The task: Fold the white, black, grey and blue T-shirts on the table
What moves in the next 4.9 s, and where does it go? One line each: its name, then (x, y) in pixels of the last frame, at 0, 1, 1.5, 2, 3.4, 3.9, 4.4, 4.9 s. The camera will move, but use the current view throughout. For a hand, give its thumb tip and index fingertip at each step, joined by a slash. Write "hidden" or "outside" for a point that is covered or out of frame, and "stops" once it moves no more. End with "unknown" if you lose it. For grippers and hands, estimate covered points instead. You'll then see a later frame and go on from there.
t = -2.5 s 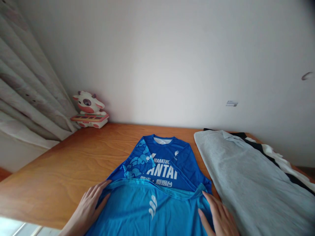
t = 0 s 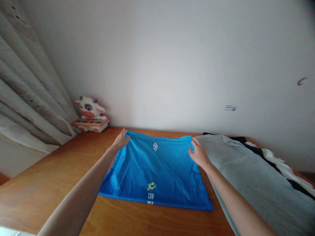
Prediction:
blue T-shirt: (156, 172) (157, 176) (158, 192) (158, 192) (159, 187) stops
left hand: (129, 136)/(130, 132) (100, 196)/(108, 197) (120, 202)/(131, 197) (151, 196)/(153, 177) (147, 158)/(143, 149) (145, 152)/(138, 147) (144, 152)/(136, 145) (142, 154)/(139, 149)
right hand: (188, 147)/(186, 140) (217, 207)/(215, 200) (203, 215)/(199, 208) (168, 201)/(170, 181) (180, 163)/(184, 155) (181, 159)/(188, 153) (183, 158)/(190, 153) (186, 159)/(189, 155)

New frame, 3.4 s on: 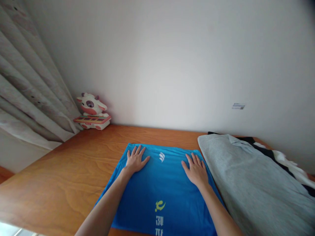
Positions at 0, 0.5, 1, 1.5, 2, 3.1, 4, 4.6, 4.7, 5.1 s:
left hand: (149, 157)/(145, 148) (147, 151)/(140, 145) (146, 151)/(138, 143) (143, 152)/(141, 147) (144, 152)/(141, 147) (143, 152)/(141, 147) (143, 152)/(142, 148) stops
right hand: (183, 162)/(187, 155) (184, 159)/(191, 152) (186, 158)/(194, 152) (190, 159)/(193, 155) (190, 159)/(193, 155) (190, 159)/(193, 155) (190, 160)/(192, 156) stops

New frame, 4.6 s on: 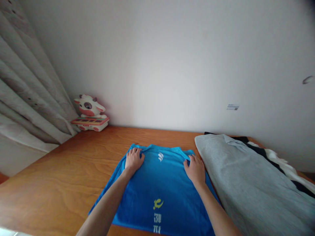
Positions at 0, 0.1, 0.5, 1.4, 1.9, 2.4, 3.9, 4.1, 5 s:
blue T-shirt: (159, 187) (159, 187) (160, 187) (160, 189) (160, 190) (160, 192) (162, 199) (163, 200) (166, 207)
left hand: (142, 153)/(142, 150) (142, 153)/(141, 150) (142, 154)/(142, 151) (143, 155)/(143, 152) (143, 155)/(143, 152) (144, 156)/(144, 153) (147, 159)/(147, 156) (147, 160)/(147, 156) (149, 167)/(144, 159)
right hand: (187, 160)/(189, 156) (187, 160)/(189, 156) (187, 161)/(188, 157) (187, 161)/(188, 158) (187, 162)/(187, 159) (187, 163)/(187, 159) (187, 168)/(187, 163) (187, 168)/(187, 164) (185, 180)/(190, 174)

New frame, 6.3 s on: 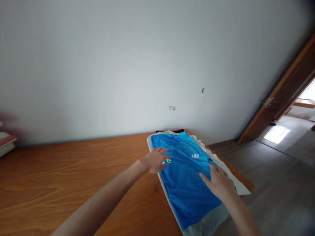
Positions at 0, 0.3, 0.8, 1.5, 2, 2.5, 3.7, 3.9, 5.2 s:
blue T-shirt: (188, 174) (181, 162) (181, 162) (181, 162) (181, 162) (181, 162) (181, 162) (181, 162) hidden
left hand: (166, 164)/(171, 160) (124, 181)/(129, 175) (97, 189)/(102, 183) (73, 183)/(78, 187) (96, 195)/(101, 186) (95, 195)/(101, 186) (95, 190)/(97, 180) (99, 190)/(104, 179) (114, 189)/(112, 167)
right hand: (202, 172)/(208, 165) (193, 178)/(195, 171) (148, 173)/(149, 166) (125, 183)/(126, 184) (124, 187)/(123, 189) (124, 186)/(124, 187) (139, 164)/(143, 167) (141, 161)/(144, 165) unknown

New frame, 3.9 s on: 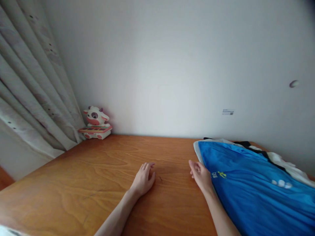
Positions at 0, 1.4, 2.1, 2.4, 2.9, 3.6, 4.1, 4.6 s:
blue T-shirt: (252, 187) hidden (230, 194) (225, 192) (203, 174) (202, 175) (187, 174) (177, 164)
left hand: (153, 173)/(156, 166) (164, 179)/(163, 157) (169, 181)/(169, 186) (165, 170)/(164, 177) (143, 153)/(144, 157) (166, 180)/(169, 165) (167, 188)/(170, 174) (156, 163)/(151, 155)

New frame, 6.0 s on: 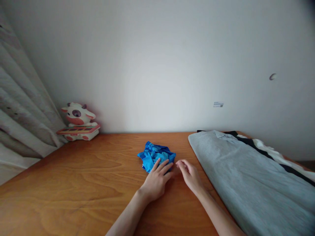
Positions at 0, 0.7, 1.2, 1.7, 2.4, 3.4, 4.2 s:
blue T-shirt: (156, 156) (127, 152) (117, 156) stops
grey T-shirt: (247, 180) (247, 180) (247, 180) (247, 180) (247, 180) (247, 180) (252, 186)
left hand: (167, 179)/(175, 173) (143, 162)/(143, 157) (147, 165)/(147, 161) stops
right hand: (178, 162)/(176, 165) (183, 159)/(182, 160) (205, 164)/(207, 160) (200, 161)/(198, 159) (229, 162)/(216, 160) (224, 163)/(218, 156) (195, 159)/(191, 172)

